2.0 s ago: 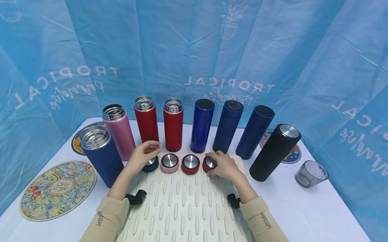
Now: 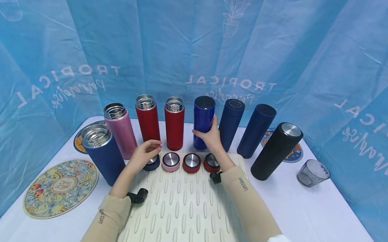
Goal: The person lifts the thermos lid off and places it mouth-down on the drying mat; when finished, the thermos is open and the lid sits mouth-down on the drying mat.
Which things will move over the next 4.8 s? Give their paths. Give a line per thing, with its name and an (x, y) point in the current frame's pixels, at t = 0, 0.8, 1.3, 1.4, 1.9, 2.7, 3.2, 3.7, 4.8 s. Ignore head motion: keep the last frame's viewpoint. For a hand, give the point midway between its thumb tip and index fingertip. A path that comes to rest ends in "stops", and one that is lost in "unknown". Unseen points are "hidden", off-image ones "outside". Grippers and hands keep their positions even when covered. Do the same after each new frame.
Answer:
glossy blue thermos body: (202, 127) (211, 136) (212, 146) (213, 149) (218, 156) (217, 163) stops
glossy blue thermos lid: (204, 105) (202, 112) (193, 132) (192, 135) (188, 149) (183, 159) stops
left hand: (158, 145) (158, 145) (158, 145) (158, 145) (160, 147) (180, 158) (180, 158) (180, 153) (179, 155)
right hand: (199, 120) (203, 129) (204, 144) (205, 146) (204, 155) (198, 161) stops

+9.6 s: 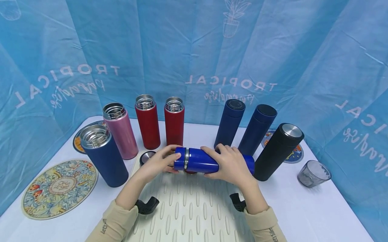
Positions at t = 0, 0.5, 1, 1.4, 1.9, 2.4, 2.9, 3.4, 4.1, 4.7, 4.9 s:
glossy blue thermos body: (219, 162) (220, 162) (220, 161) (220, 161) (219, 156) (221, 140) (210, 128) (203, 127) stops
glossy blue thermos lid: (180, 159) (181, 157) (180, 157) (180, 157) (175, 155) (176, 155) (176, 156) (177, 158) (179, 160) (172, 161) (163, 166)
left hand: (179, 151) (179, 153) (179, 156) (178, 152) (173, 148) (173, 149) (175, 150) (176, 151) (178, 153) (170, 155) (163, 162)
right hand: (199, 162) (199, 161) (199, 161) (199, 160) (204, 153) (215, 138) (207, 122) (200, 119) stops

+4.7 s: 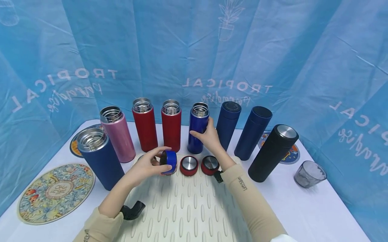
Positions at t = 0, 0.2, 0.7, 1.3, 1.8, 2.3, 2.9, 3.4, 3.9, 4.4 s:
glossy blue thermos lid: (169, 163) (160, 168) (147, 184) (142, 188) stops
left hand: (167, 157) (161, 164) (147, 183) (143, 188) (144, 187) (144, 186) (154, 158) (156, 149) (155, 149) (153, 153)

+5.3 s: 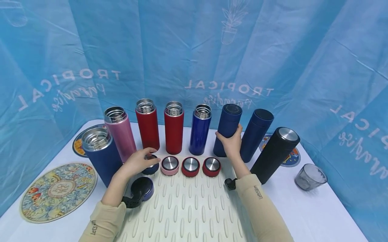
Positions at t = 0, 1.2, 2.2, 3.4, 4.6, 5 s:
matte navy thermos body: (226, 132) (225, 140) (216, 153) (214, 163) (216, 161) (217, 160)
matte navy thermos lid: (232, 112) (217, 115) (189, 139) (177, 161) stops
right hand: (222, 126) (216, 132) (203, 148) (194, 162) (195, 161) (197, 160)

